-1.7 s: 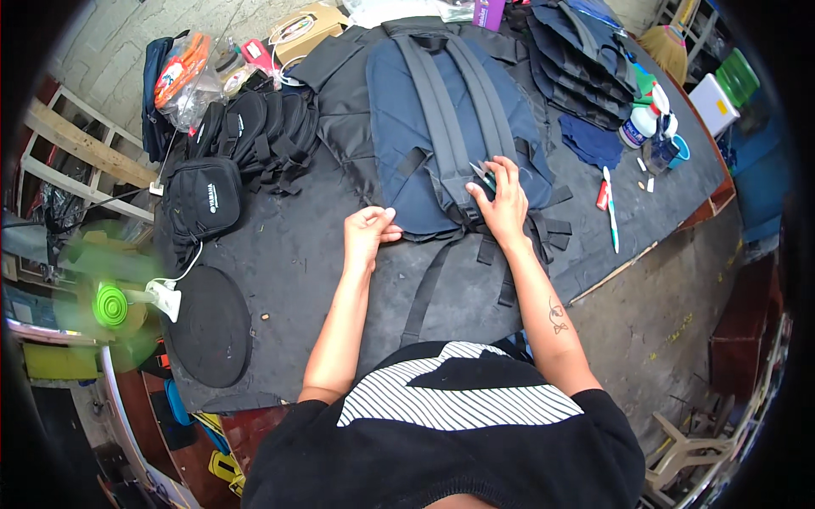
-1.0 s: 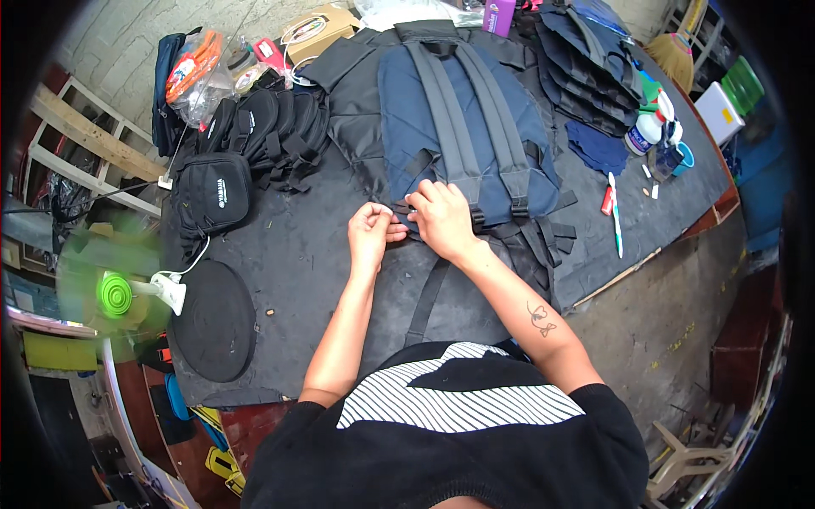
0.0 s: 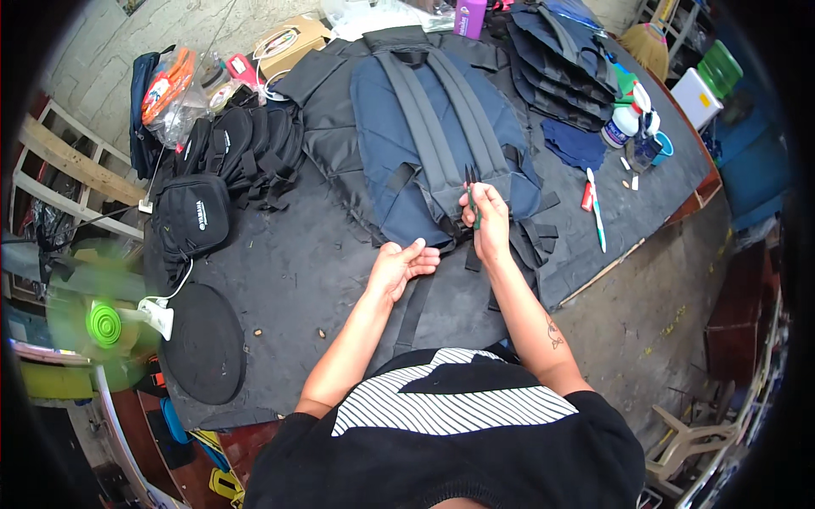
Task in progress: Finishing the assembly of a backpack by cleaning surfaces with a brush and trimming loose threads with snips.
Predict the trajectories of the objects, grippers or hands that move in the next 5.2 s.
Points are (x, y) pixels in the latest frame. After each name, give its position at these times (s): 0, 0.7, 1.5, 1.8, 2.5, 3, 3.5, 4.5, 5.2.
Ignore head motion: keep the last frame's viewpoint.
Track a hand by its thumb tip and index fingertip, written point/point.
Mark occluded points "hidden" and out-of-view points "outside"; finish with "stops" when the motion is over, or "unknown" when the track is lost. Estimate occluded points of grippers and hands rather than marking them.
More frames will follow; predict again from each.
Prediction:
green-handled thread snips: (472, 191) (473, 198) (541, 217) (561, 223) stops
red lighter: (587, 196) (587, 196) (587, 196) (579, 190) (410, 218) (408, 210) (410, 209) (406, 211) (430, 213)
left hand: (420, 239)/(429, 250) (400, 220)/(403, 220) (402, 175)/(399, 173) (385, 164)/(399, 176) (362, 167)/(402, 177) (362, 170)/(404, 179) (362, 174)/(403, 181) (370, 179)/(405, 188) (383, 177)/(385, 173)
right hand: (477, 185)/(468, 189) (460, 200)/(462, 191) (564, 198)/(578, 196) (573, 195)/(588, 190) (419, 228)/(410, 200) (395, 215)/(411, 201) (398, 211)/(415, 197) (396, 216)/(407, 202) (411, 205)/(426, 189)

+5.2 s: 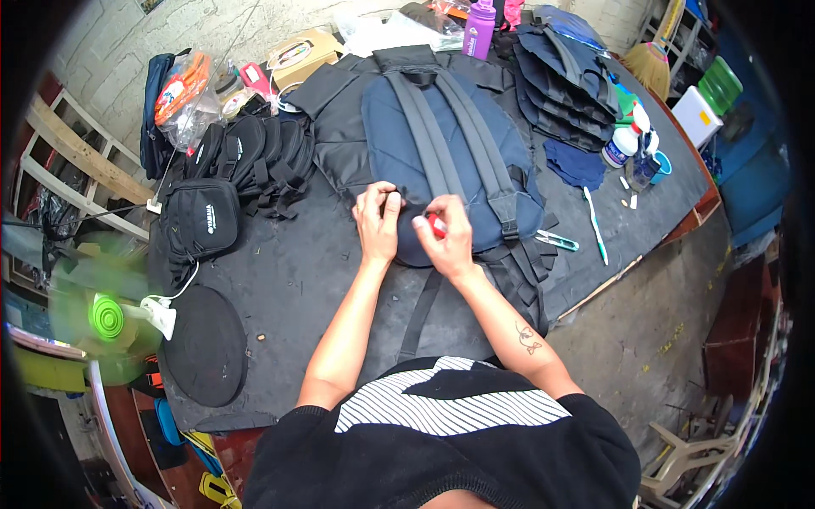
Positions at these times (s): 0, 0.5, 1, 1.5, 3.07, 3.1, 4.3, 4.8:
navy backpack panel with gray straps: (447, 159) (442, 163) (428, 170) (437, 162) (432, 157) (432, 157) (433, 159) (426, 159)
red lighter: (437, 227) (399, 275) (511, 221) hidden (531, 227) (531, 227) (531, 229) (521, 237)
left hand: (392, 192)/(393, 188) (377, 233)/(367, 225) (346, 221)/(339, 202) (472, 220)/(470, 179) (536, 177)/(535, 201) (536, 177)/(535, 201) (539, 184)/(528, 212) (514, 166)/(528, 210)
right hand: (418, 220)/(433, 205) (387, 284)/(390, 267) (487, 213)/(497, 204) (532, 204)/(537, 207) (524, 222)/(538, 219) (524, 222)/(538, 219) (516, 219)/(533, 221) (505, 229)/(523, 229)

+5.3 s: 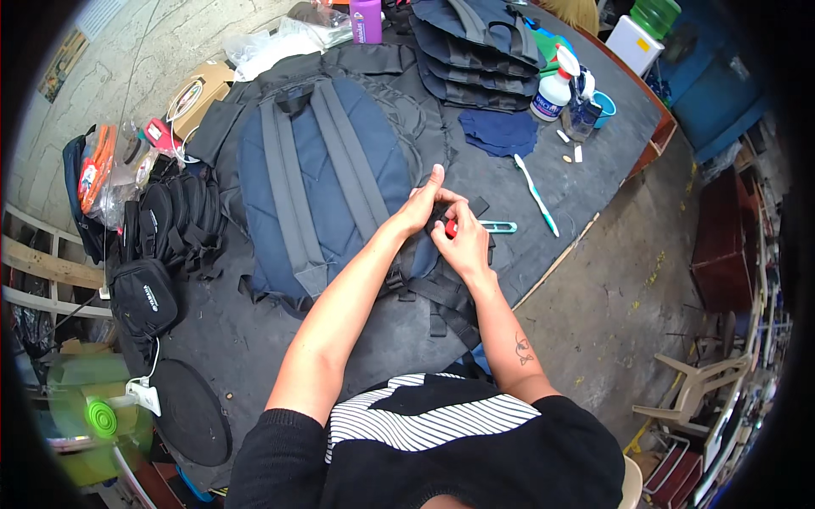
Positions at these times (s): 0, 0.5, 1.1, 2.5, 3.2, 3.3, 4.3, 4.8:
navy backpack panel with gray straps: (327, 178) (328, 177) (330, 177) (316, 180) (311, 180) (311, 181) (319, 194) (303, 254)
red lighter: (451, 228) (445, 225) (444, 226) (421, 237) (414, 236) (414, 235) (429, 280) (384, 295)
left hand: (433, 164)/(462, 201) (430, 165)/(463, 197) (429, 165)/(462, 205) (405, 191)/(407, 199) (382, 190)/(392, 202) (380, 190)/(391, 201) (399, 265)/(355, 228) (366, 188)/(349, 134)
right hand: (438, 224)/(453, 215) (435, 223)/(450, 212) (433, 223)/(448, 213) (403, 226)/(423, 223) (399, 228)/(417, 222) (398, 228)/(417, 222) (422, 290)/(432, 268) (350, 301)/(349, 280)

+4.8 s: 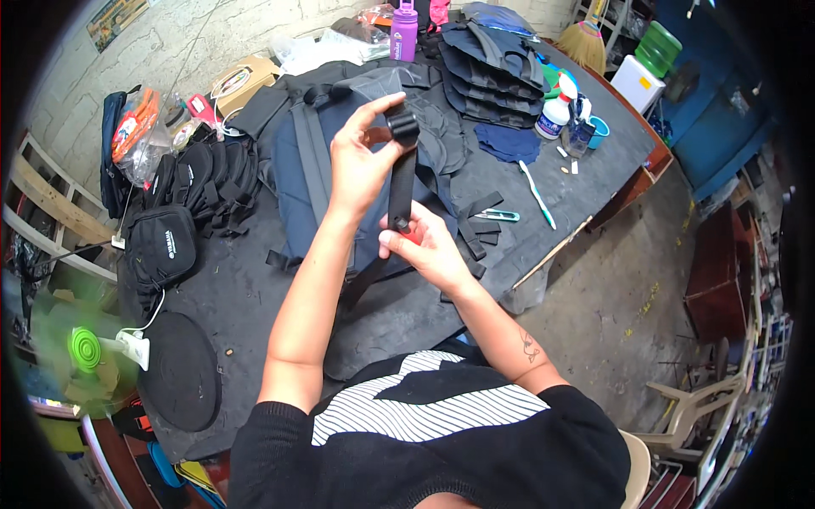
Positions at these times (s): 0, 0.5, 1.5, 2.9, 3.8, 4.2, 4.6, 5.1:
navy backpack panel with gray straps: (350, 188) (356, 182) (357, 180) (362, 155) (365, 165) (373, 183) stops
red lighter: (411, 234) (428, 283) (406, 203) (429, 274) (475, 288) (460, 273) (422, 233) (419, 232)
left hand: (409, 143)/(402, 102) (384, 140)/(376, 126) (372, 103)/(367, 105) (309, 183)/(291, 191) (339, 292)/(327, 269) (372, 319)/(391, 300) (390, 263)/(399, 251) (404, 275)/(399, 261)
right hand: (382, 236)/(383, 220) (411, 270)/(415, 264) (378, 207)/(384, 202) (401, 284)/(391, 248) (450, 303)/(461, 291) (437, 289)/(440, 267) (404, 240)/(410, 230) (404, 238)/(411, 228)

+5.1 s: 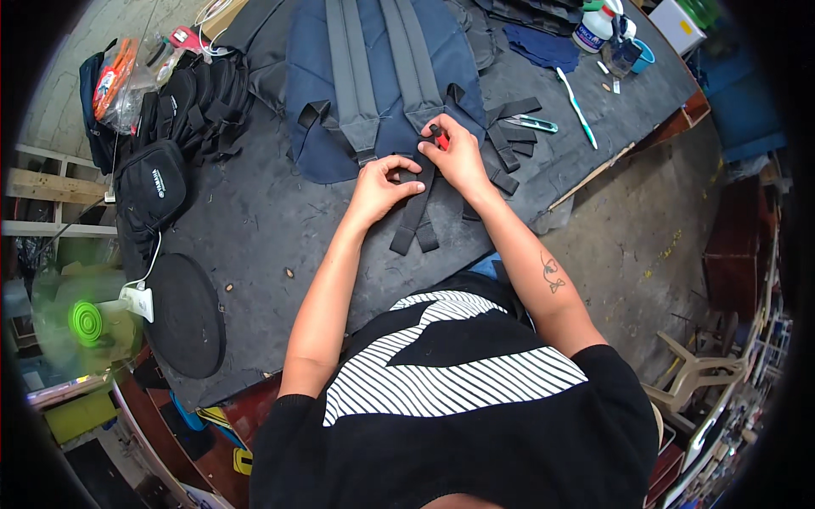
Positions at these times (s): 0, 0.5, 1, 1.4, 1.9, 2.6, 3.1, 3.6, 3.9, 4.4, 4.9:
navy backpack panel with gray straps: (381, 79) (381, 71) (379, 70) (386, 63) (405, 72) stops
green-handled thread snips: (531, 123) (531, 123) (531, 123) (531, 121) (535, 138) (510, 130) (451, 117) (448, 114) (448, 117) (528, 116) (525, 127)
red lighter: (441, 137) (545, 136) (563, 127) (569, 132) (577, 139) stops
left hand: (422, 188)/(417, 172) (340, 286)/(336, 233) (380, 181)/(391, 178) (402, 151)/(400, 146) (442, 172)/(450, 173) (429, 121)/(427, 115) (417, 110)/(415, 112) (412, 112)/(414, 112) (414, 111)/(415, 113) (440, 81)/(438, 82) (485, 112)/(484, 106)
right hand: (422, 145)/(431, 134) (527, 136)/(535, 121) (552, 127)/(565, 112) (535, 130)/(543, 115) (540, 133)/(534, 132) (489, 138)/(503, 124) (459, 134)/(464, 117) (459, 130)/(461, 117) (456, 128)/(457, 118) (527, 116)/(520, 119) (517, 123)/(515, 125)

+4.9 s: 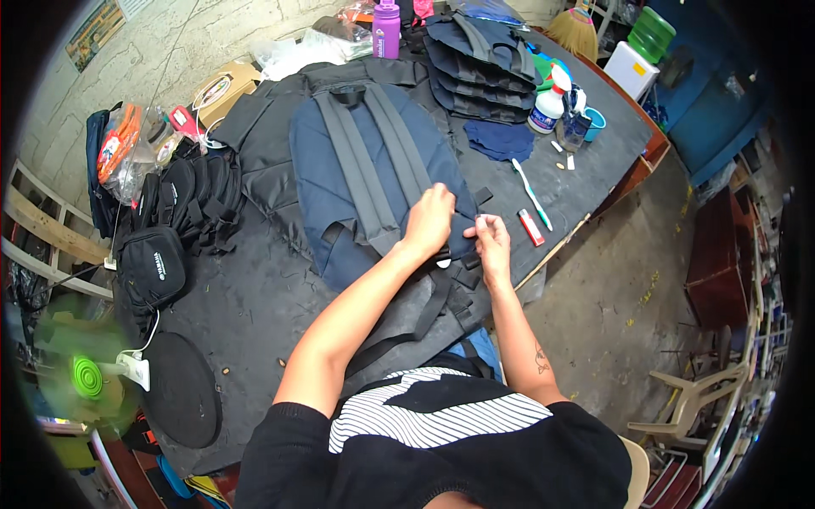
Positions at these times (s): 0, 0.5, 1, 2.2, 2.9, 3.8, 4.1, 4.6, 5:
green-handled thread snips: (480, 225) (462, 216) (466, 216) (456, 239) (431, 214) (486, 212) (486, 211) (510, 233) (510, 233)
left hand: (447, 211)/(446, 206) (433, 199)/(432, 202) (435, 204)/(434, 205) (431, 240)/(428, 237) (530, 315)/(554, 267) (439, 168)/(417, 171) (434, 167)/(415, 173) (451, 191)/(441, 187) (455, 196)/(426, 185)
right hand: (476, 219)/(475, 219) (465, 224)/(471, 211) (467, 220)/(472, 211) (466, 245)/(466, 231) (421, 242)/(446, 207) (467, 241)/(468, 213) (468, 228)/(467, 213) (518, 218)/(527, 210) (449, 232)/(455, 213)

